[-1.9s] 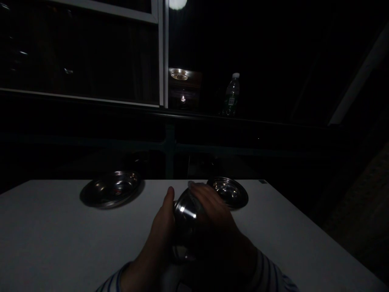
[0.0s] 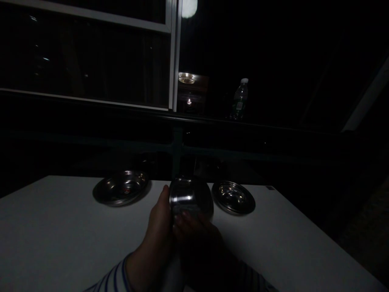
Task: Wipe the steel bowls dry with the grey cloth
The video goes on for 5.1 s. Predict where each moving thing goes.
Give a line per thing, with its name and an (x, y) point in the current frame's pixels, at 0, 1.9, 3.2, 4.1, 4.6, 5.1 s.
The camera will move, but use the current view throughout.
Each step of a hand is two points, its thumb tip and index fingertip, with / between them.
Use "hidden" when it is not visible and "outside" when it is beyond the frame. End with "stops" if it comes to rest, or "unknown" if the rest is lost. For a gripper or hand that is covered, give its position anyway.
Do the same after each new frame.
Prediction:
deep steel bowl with sticker: hidden (182, 190) (182, 199) (195, 213) (193, 220) (190, 227)
grey cloth: (190, 213) (209, 208) (215, 202) (236, 222) (240, 225) (232, 222)
right hand: (182, 246)/(172, 227) (207, 214)/(219, 188) (220, 187)/(216, 179) (246, 216)/(238, 206) (250, 215)/(240, 207) (240, 217)/(233, 200)

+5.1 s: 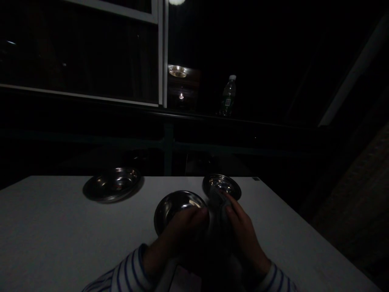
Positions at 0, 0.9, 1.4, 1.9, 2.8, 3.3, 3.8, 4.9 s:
deep steel bowl with sticker: (181, 215) (182, 231) stops
grey cloth: (219, 209) (192, 196) (185, 203) (188, 209) (186, 197) (189, 211) (201, 215) (207, 224)
left hand: (207, 209)/(205, 220) (195, 192)/(199, 188) (179, 179)/(183, 183) (182, 183)/(186, 178) (191, 188)/(189, 182) (194, 192)/(194, 188) (176, 289)/(185, 272) (200, 199)/(200, 189)
right hand: (226, 204)/(220, 190) (199, 186)/(195, 187) (213, 181)/(211, 180) (203, 190)/(198, 188) (189, 200)/(185, 191) (196, 195)/(190, 193) (206, 194)/(202, 197) (206, 191)/(198, 190)

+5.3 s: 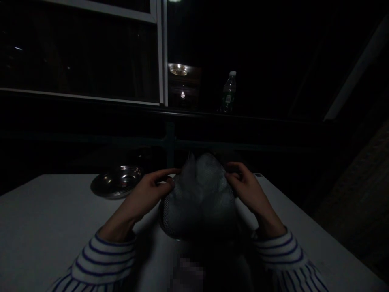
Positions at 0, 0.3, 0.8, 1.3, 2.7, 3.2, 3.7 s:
deep steel bowl with sticker: (184, 217) (184, 217) (184, 217) (184, 217) (184, 217) (175, 207) (172, 211)
grey cloth: (199, 197) (194, 193) (192, 187) (202, 202) (191, 193) (169, 213) (178, 206)
left hand: (177, 181)/(180, 172) (168, 178)/(169, 173) (157, 174)/(161, 177) (187, 200)/(185, 198) (159, 193)/(161, 196) (162, 206)/(169, 209) (161, 206)/(168, 207)
right hand: (225, 174)/(223, 167) (231, 173)/(226, 168) (234, 171)/(230, 172) (229, 167)/(224, 167) (194, 194)/(186, 183) (173, 221)/(166, 223) (183, 208)/(176, 205)

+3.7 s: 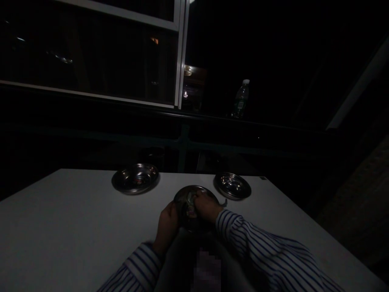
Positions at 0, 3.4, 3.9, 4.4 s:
grey cloth: (191, 204) (193, 188) (199, 195) (206, 202)
left hand: (178, 203)/(183, 204) (172, 199)/(177, 198) (171, 200)/(175, 200) (172, 199)/(178, 198)

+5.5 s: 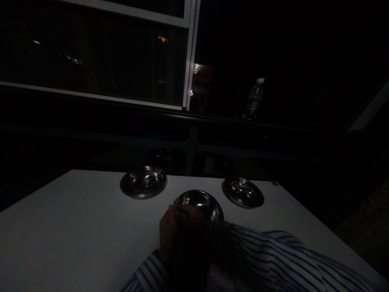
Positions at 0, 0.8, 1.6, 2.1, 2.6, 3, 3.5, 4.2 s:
grey cloth: (182, 214) (184, 206) (220, 227) (198, 215) (181, 205) (202, 195) (239, 220) (259, 251)
right hand: (176, 209)/(177, 204) (185, 200)/(183, 198) (216, 233)/(212, 227) (182, 232)/(177, 228) (177, 202)/(177, 202) (196, 178)/(192, 176) (244, 202)/(241, 196) (269, 229)/(260, 219)

